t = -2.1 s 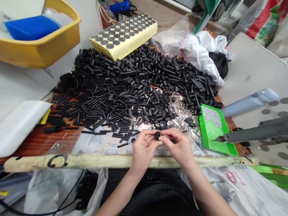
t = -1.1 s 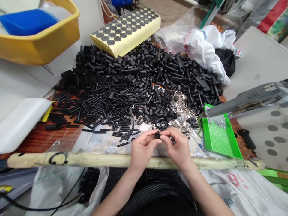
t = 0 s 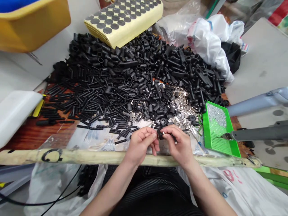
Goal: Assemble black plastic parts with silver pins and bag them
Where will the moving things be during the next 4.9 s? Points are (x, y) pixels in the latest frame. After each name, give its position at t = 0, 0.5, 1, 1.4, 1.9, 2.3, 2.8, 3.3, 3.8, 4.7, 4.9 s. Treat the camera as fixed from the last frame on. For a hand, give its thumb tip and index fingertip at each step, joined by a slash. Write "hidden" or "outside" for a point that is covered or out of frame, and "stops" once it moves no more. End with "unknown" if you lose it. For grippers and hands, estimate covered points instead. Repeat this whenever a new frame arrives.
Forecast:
round black plastic joint with metal pin: (160, 134) (165, 141) (167, 138) (165, 139) (165, 140) (164, 142) (165, 141) (167, 143) (168, 140) (163, 138) (162, 138)
left hand: (159, 134)/(157, 136) (164, 140)/(161, 144) (165, 139)/(162, 144) (169, 145)/(171, 136) (167, 146)/(171, 136) (167, 148)/(171, 139) (167, 148)/(171, 135) (168, 142)/(163, 143) (166, 142)/(166, 139) (162, 143)/(164, 134) (161, 143)/(164, 134)
right hand: (167, 133)/(162, 135) (169, 140)/(165, 141) (171, 139)/(169, 139) (171, 140)/(169, 141) (172, 143)/(169, 145) (171, 145)/(171, 148) (172, 143)/(171, 145) (172, 146)/(169, 143) (172, 141)/(170, 143) (167, 138)/(165, 142) (167, 138)/(165, 142)

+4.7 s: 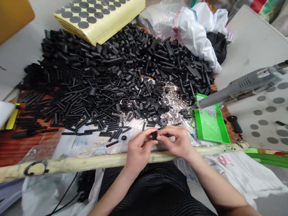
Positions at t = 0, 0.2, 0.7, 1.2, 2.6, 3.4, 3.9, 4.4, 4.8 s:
right hand: (158, 135)/(157, 138) (158, 135)/(157, 139) (161, 137)/(158, 142) (156, 135)/(156, 138) (156, 133)/(155, 137) (158, 131)/(155, 134) (159, 133)/(155, 135) (159, 135)/(157, 138) (157, 133)/(153, 132)

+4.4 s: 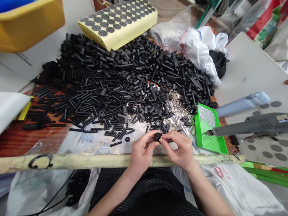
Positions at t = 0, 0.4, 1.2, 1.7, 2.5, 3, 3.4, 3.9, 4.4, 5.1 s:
round black plastic joint with metal pin: (158, 137) (155, 135) (154, 137) (154, 139) (134, 144) (137, 142) (135, 142) (138, 142) (135, 141) (136, 143)
left hand: (156, 142)/(158, 132) (156, 140)/(157, 131) (157, 142)/(157, 132) (160, 147)/(157, 133) (139, 150)/(136, 140) (138, 145)/(137, 138) (139, 146)/(137, 138) (140, 147)/(140, 137) (138, 146)/(137, 137) (138, 147)/(136, 138)
right hand: (163, 139)/(161, 142) (161, 137)/(157, 135) (158, 140)/(156, 139) unknown

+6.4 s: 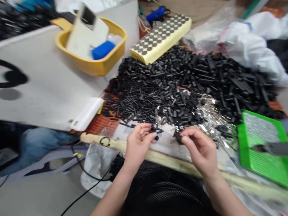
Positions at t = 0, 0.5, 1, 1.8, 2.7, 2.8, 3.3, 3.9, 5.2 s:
round black plastic joint with metal pin: (179, 137) (201, 142) (199, 142) (197, 143) (195, 146) (195, 146) (196, 149) (197, 151) (196, 149)
black plastic socket with stem: (152, 130) (190, 141) (188, 141) (190, 143) (188, 145) (188, 146) (190, 149) stops
left hand: (153, 132)/(149, 126) (195, 145)/(189, 139) (190, 144)/(192, 138) (191, 147)/(195, 140) (190, 149)/(191, 147) (191, 150)/(191, 148) (192, 153)/(193, 151) (193, 154)/(193, 152) (194, 155)/(190, 148)
right hand: (185, 137)/(183, 139) (207, 140)/(205, 142) (204, 141)/(202, 144) (198, 147)/(196, 139) (194, 148)/(193, 142) (194, 149)/(193, 142) (196, 154)/(196, 148) (198, 155)/(196, 149) (197, 155)/(193, 146)

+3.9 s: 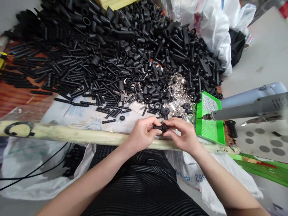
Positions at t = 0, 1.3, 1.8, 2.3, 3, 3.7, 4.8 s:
left hand: (160, 131)/(161, 129) (161, 131)/(158, 126) (161, 128)/(157, 123) (159, 129)/(158, 123) (159, 131)/(158, 126) (159, 131)/(157, 126) (159, 129)/(159, 123)
right hand: (164, 131)/(163, 126) (164, 131)/(161, 123) (166, 132)/(166, 113) (164, 125)/(158, 120) (163, 129)/(160, 122) (162, 131)/(160, 123) (165, 132)/(161, 120)

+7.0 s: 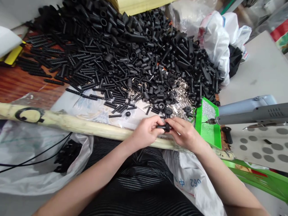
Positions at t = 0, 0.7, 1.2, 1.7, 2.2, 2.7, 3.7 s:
round black plastic joint with metal pin: (167, 127) (166, 119) (166, 122) (165, 125) (164, 123) (164, 122) (166, 123)
black plastic socket with stem: (161, 127) (159, 120) (161, 122) (159, 125) (159, 124) (159, 122) (161, 123)
left hand: (163, 131)/(163, 129) (163, 125)/(159, 119) (167, 128)/(167, 118) (167, 132)/(166, 121) (167, 129)/(165, 119) (166, 127)/(164, 117) (167, 130)/(168, 120)
right hand: (169, 129)/(163, 121) (169, 120)/(169, 119) (173, 124)/(168, 124) (171, 125)/(168, 128) (168, 126)/(167, 127) (169, 123)/(164, 124) (172, 123)/(169, 126)

